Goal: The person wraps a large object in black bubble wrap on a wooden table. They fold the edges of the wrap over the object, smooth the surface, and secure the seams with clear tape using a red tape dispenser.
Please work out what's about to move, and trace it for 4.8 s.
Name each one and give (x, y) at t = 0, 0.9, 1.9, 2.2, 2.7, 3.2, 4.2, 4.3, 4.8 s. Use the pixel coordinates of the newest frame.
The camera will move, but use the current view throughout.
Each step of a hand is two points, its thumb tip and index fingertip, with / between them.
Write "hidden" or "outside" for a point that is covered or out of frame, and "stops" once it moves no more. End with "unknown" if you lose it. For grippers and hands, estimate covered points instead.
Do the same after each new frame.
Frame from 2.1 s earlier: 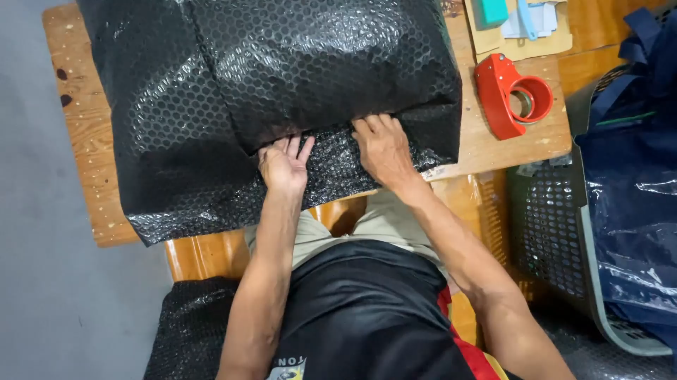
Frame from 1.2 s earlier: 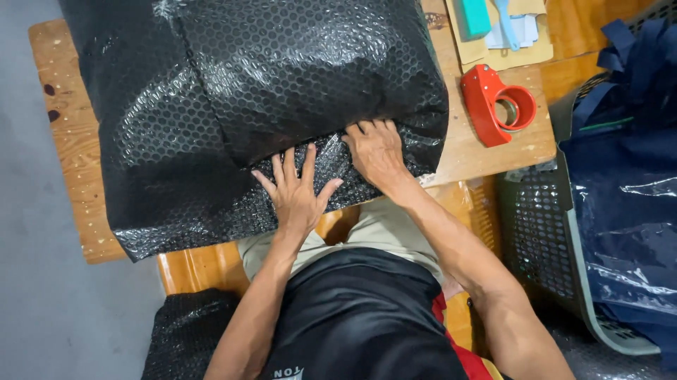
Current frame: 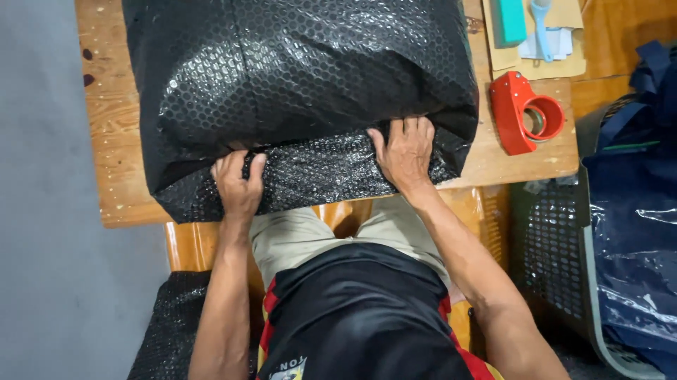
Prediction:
left hand: (262, 157)/(251, 152) (248, 154)/(242, 150) (240, 142)/(248, 166) (239, 141)/(246, 159) (252, 160)/(247, 154) (236, 180)/(204, 169) (215, 170)/(206, 172) (211, 191)/(188, 203) (176, 199)/(161, 205)
right hand: (370, 132)/(392, 116) (368, 140)/(397, 119) (392, 134)/(398, 124) (373, 148)/(376, 147) (213, 168)/(203, 148) (220, 160)/(220, 147) (207, 171)/(188, 154) (208, 171)/(188, 149) (208, 172)/(192, 146)

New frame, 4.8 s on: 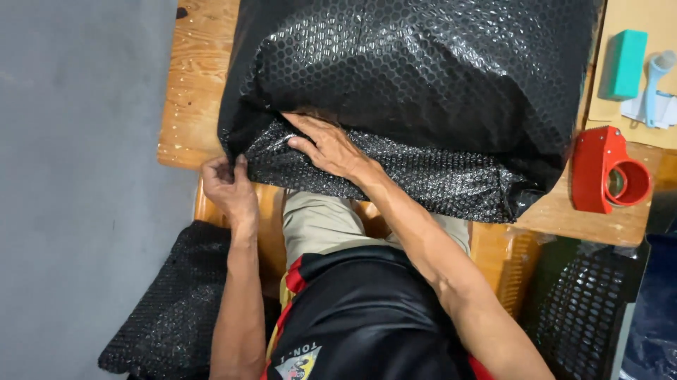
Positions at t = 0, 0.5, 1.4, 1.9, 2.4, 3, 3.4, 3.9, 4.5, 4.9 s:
large black bubble-wrapped package: (407, 72) (402, 72) (406, 78) (408, 77) (410, 78) (413, 79) (418, 80) (430, 75) (427, 63) (420, 61)
left hand: (241, 157)/(227, 158) (272, 122)/(207, 95) (436, 99)/(486, 104) (477, 137)/(519, 132) (470, 136)/(507, 137) (471, 146)/(486, 146) (475, 140)/(493, 139) (491, 127)/(502, 123) (474, 148)/(470, 129) (475, 110)/(471, 108)
right hand: (288, 141)/(279, 111) (310, 111)/(293, 111) (417, 165)/(432, 131) (448, 207)/(453, 192) (470, 204)/(469, 208) (480, 208)/(475, 199) (500, 201)/(484, 190) (503, 191)/(493, 188) (513, 131)/(516, 131) (514, 117)/(525, 110)

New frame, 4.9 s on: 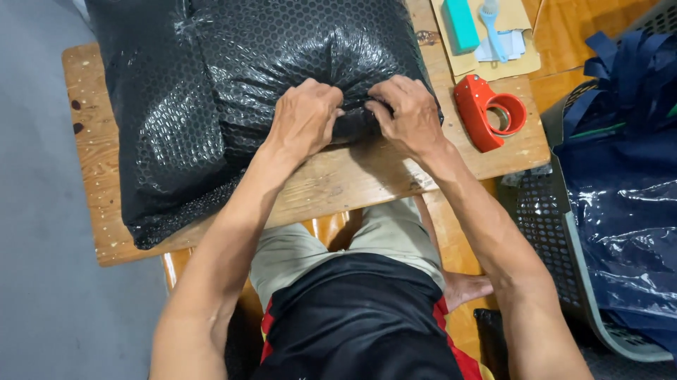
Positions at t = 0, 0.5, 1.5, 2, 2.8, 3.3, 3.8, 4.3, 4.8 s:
strip of clear tape: hidden hidden hidden hidden hidden hidden (432, 198) (436, 199) (387, 185)
left hand: (338, 110)/(334, 110) (334, 108)/(331, 107) (344, 98)/(326, 102) (345, 111)/(329, 96) (316, 110)/(313, 105) stops
right hand: (368, 104)/(371, 95) (414, 135)/(419, 118) (402, 100)/(419, 90) (349, 92)/(357, 97) (345, 95)/(361, 93) (451, 110)/(450, 116) (443, 205)/(433, 206) (442, 203)/(443, 205) (361, 183)/(368, 181)

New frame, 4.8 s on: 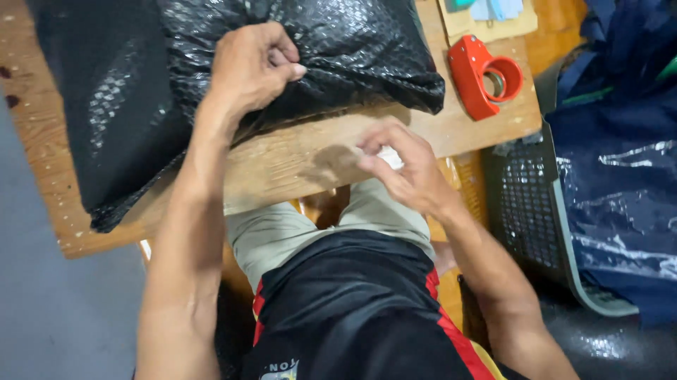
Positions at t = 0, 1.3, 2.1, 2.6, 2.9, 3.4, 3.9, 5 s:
large black bubble-wrapped package: (233, 55) (229, 50) (233, 42) (234, 39) (237, 40) (235, 37) (239, 38) (234, 43)
strip of clear tape: (388, 157) (310, 74) (305, 62) (304, 63) (307, 62) (308, 61) (307, 63) (315, 61)
left hand: (300, 72)/(294, 63) (288, 73)/(283, 55) (295, 65)/(276, 40) (291, 59)/(256, 32) (296, 62)/(259, 33) (295, 60)/(258, 31) (292, 63)/(260, 32) (173, 162)/(88, 144)
right hand: (360, 157)/(368, 154) (315, 53)/(312, 54) (294, 44)/(324, 15) (288, 66)/(322, 19) (321, 40)/(327, 18) (315, 45)/(328, 20) (306, 70)/(320, 34) (250, 154)/(262, 159)

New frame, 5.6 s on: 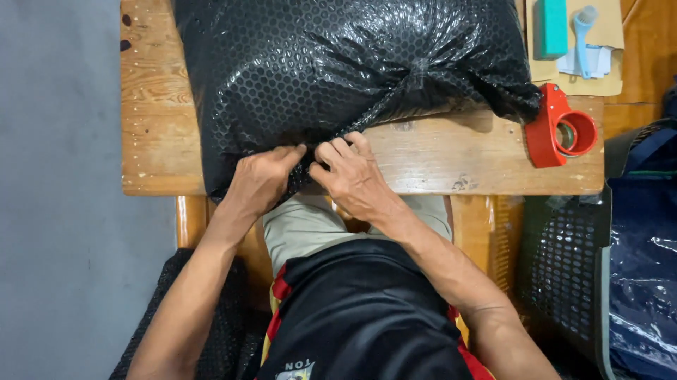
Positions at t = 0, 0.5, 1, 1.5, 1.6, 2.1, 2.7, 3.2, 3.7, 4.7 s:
left hand: (290, 161)/(304, 150) (308, 157)/(304, 148) (282, 135)/(294, 141) (276, 162)/(267, 195) (262, 168)/(252, 172) (248, 165)/(207, 139) (224, 174)/(221, 163) (202, 161)/(214, 166) (205, 162)/(212, 169) (225, 191)/(204, 186)
right hand: (312, 166)/(318, 170) (308, 177)/(315, 179) (278, 145)/(285, 145) (281, 140)/(285, 137) (279, 141)/(285, 137) (275, 145)/(279, 142) (262, 123)/(279, 121) (297, 130)/(305, 127) (297, 126)/(305, 125) (221, 217)/(239, 181)

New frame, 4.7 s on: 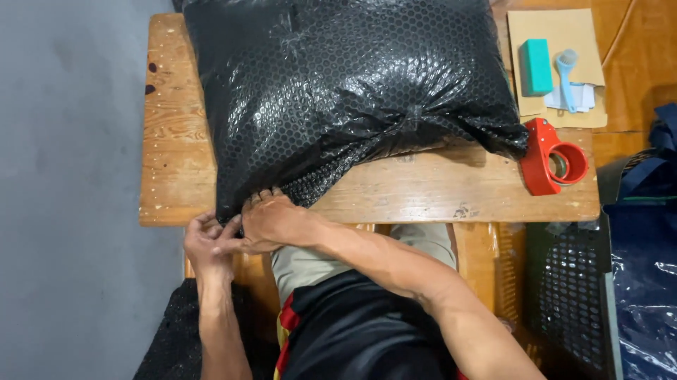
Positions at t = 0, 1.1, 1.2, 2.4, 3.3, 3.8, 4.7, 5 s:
left hand: (234, 220)/(213, 215) (204, 253)/(211, 214) (212, 234)/(211, 214) (297, 153)/(286, 150) (289, 153)/(281, 155) (266, 161)/(269, 152) (212, 197)/(211, 200) (234, 169)/(213, 161)
right hand: (230, 245)/(248, 210) (218, 246)/(243, 202) (220, 241)/(244, 196) (301, 181)/(309, 180) (295, 148)/(314, 144) (288, 143)/(280, 106) (287, 137)/(281, 102) (288, 135)/(284, 101)

